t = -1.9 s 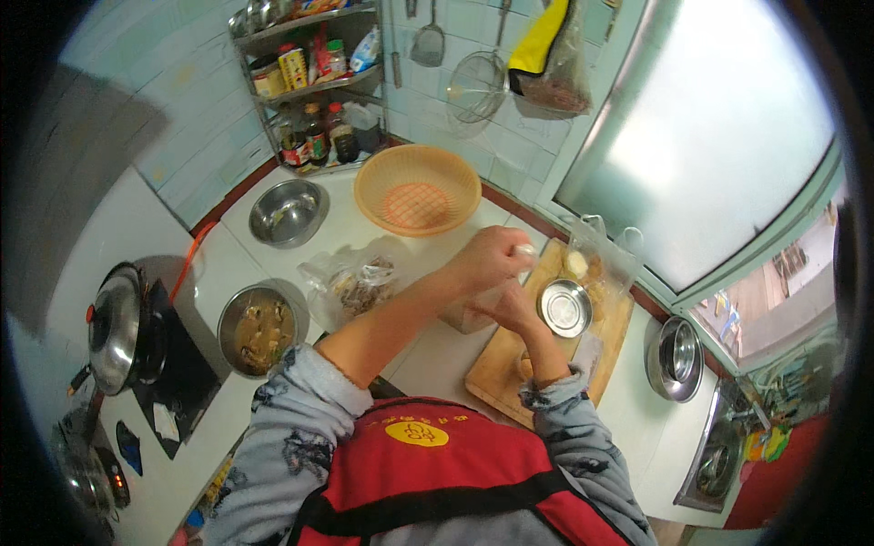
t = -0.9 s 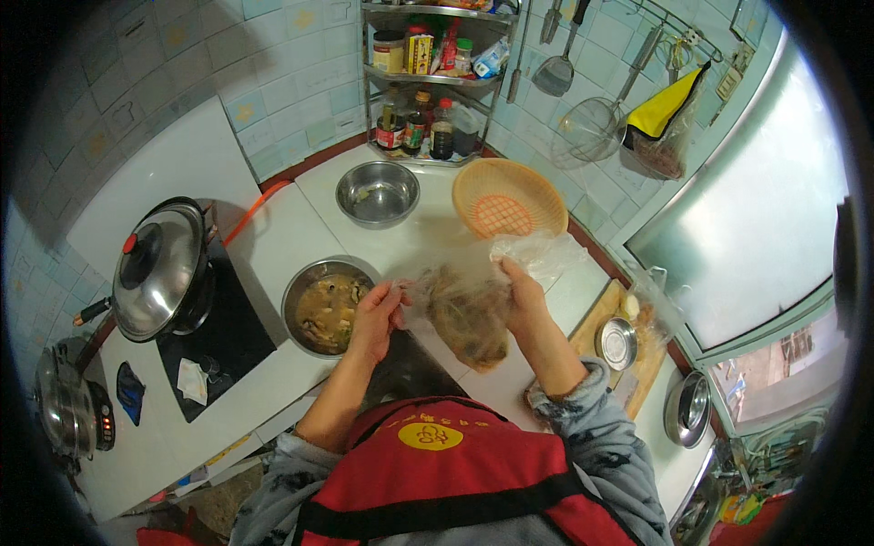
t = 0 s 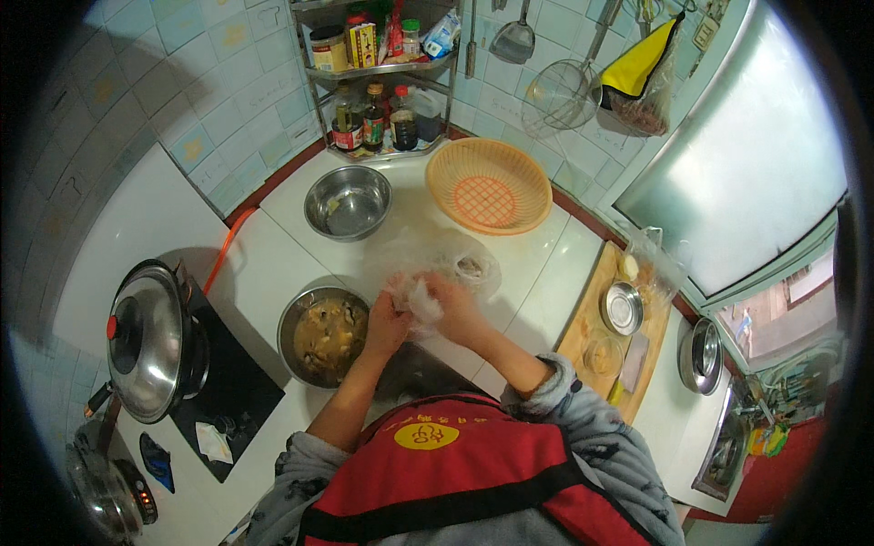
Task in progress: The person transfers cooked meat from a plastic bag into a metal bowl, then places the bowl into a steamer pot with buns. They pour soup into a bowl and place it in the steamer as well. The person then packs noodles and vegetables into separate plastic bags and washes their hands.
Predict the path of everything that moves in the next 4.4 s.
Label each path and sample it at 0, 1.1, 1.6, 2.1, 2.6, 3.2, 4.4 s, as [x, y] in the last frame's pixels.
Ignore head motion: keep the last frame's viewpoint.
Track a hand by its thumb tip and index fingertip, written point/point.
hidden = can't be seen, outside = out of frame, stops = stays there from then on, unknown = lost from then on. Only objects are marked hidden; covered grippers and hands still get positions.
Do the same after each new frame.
clear plastic bag of vegetables: [426, 280] [436, 282] [458, 285] [462, 276] [467, 278] [458, 287] [450, 286]
translucent plastic bag with meat pieces: [462, 276] [463, 291] [479, 296] [495, 288] [513, 281] [539, 290] [539, 290]
left hand: [413, 306]/[403, 280] [390, 291]/[391, 297] [429, 273]/[426, 256] [424, 284]/[408, 243] [443, 277]/[441, 263] [447, 268]/[444, 246] [440, 283]/[449, 267]
right hand: [426, 300]/[422, 283] [491, 260]/[494, 259] [507, 268]/[509, 270] [532, 280]/[552, 249] [490, 322]/[496, 295] [473, 263]/[479, 261] [453, 263]/[448, 270]

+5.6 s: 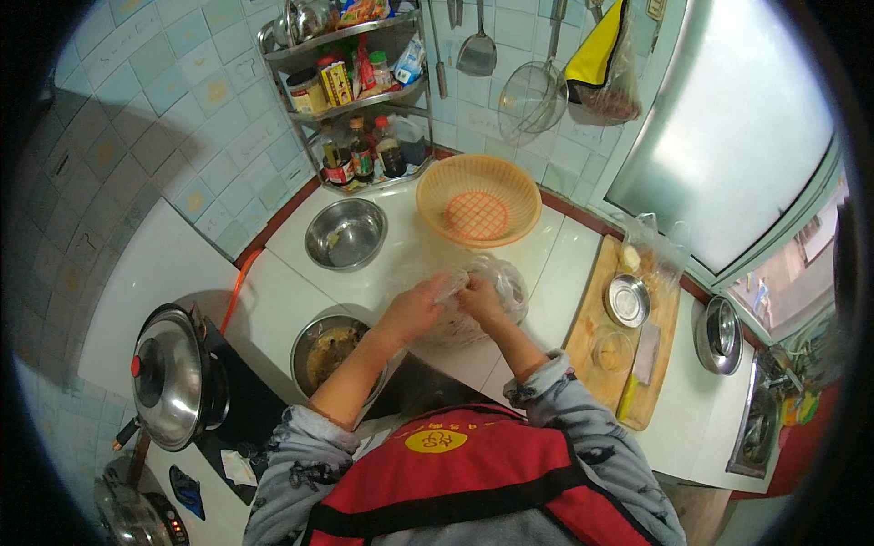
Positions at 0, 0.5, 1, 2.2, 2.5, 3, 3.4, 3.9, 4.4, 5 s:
translucent plastic bag with meat pieces: [489, 293] [489, 293] [489, 293] [489, 293] [453, 302] [434, 320] [366, 348] [411, 302] [551, 291] [741, 528]
left hand: [438, 302]/[437, 297] [431, 293]/[426, 294] [439, 292]/[434, 289] [412, 289]/[409, 288] [450, 319]/[455, 314] [404, 289]/[393, 276] [467, 320]/[464, 301] [378, 318]/[382, 311] [423, 315]/[430, 311] [595, 397]/[597, 392]
right hand: [450, 285]/[448, 287] [449, 304]/[452, 277] [456, 300]/[453, 279] [503, 316]/[501, 305] [506, 297]/[513, 273] [488, 285]/[487, 293] [471, 267]/[456, 279] [526, 207]/[501, 219] [713, 254]/[645, 232] [739, 534]/[734, 508]

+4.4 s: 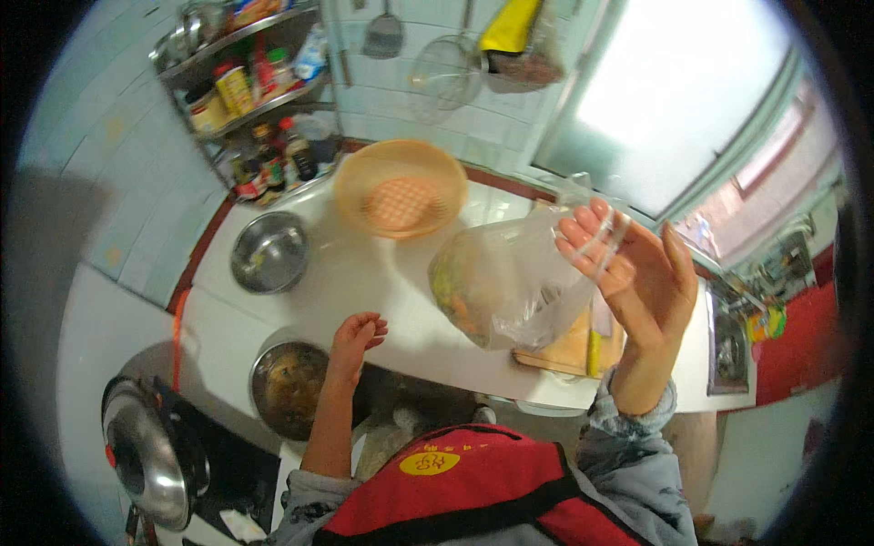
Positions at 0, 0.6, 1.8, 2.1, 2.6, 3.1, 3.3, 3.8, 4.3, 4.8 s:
translucent plastic bag with meat pieces: [508, 284] [765, 454] [755, 471] [773, 449] [781, 425] [784, 397] [789, 385] [793, 351] [793, 308] [789, 273]
left hand: [369, 323]/[374, 316] [562, 363]/[562, 357] [737, 413]/[735, 413] [747, 404]/[746, 405] [759, 381]/[759, 381] [768, 368]/[767, 367] [769, 363]/[768, 362] [770, 328]/[770, 327] [776, 291]/[774, 290] [767, 260]/[765, 260]
right hand: [676, 222]/[599, 207] [746, 456]/[732, 435] [729, 494]/[727, 490] [744, 465]/[743, 460] [762, 434]/[760, 430] [773, 405]/[771, 403] [777, 392]/[774, 391] [779, 355]/[777, 355] [777, 313]/[775, 312] [773, 279]/[771, 278]

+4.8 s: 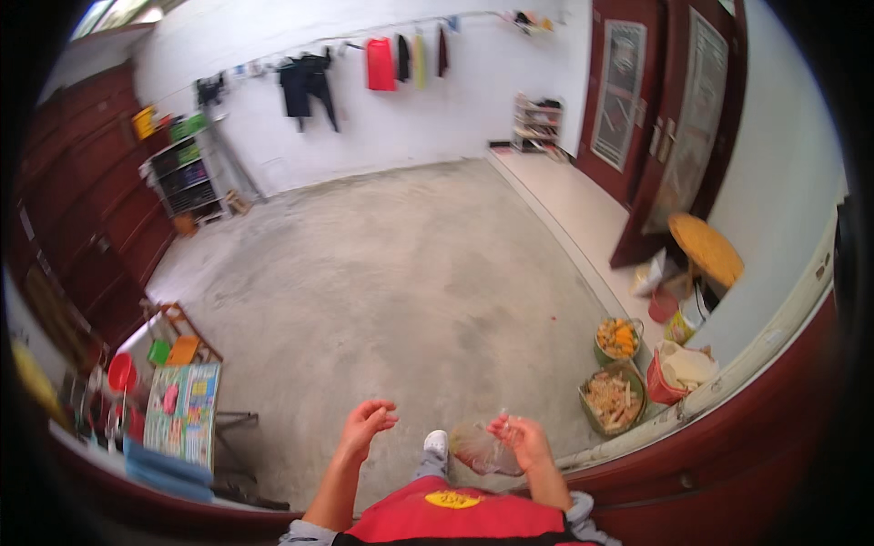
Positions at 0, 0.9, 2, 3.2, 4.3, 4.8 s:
translucent plastic bag with meat pieces: [488, 448] [561, 259] [602, 167] [673, 154] [699, 149] [690, 140]
left hand: [384, 406]/[391, 401] [561, 250]/[563, 248] [605, 166]/[606, 167] [674, 152]/[677, 153] [684, 139]/[684, 139] [676, 130]/[675, 130]
right hand: [515, 418]/[504, 416] [568, 240]/[561, 242] [607, 162]/[603, 163] [681, 155]/[680, 157] [704, 146]/[701, 151] [694, 138]/[692, 140]

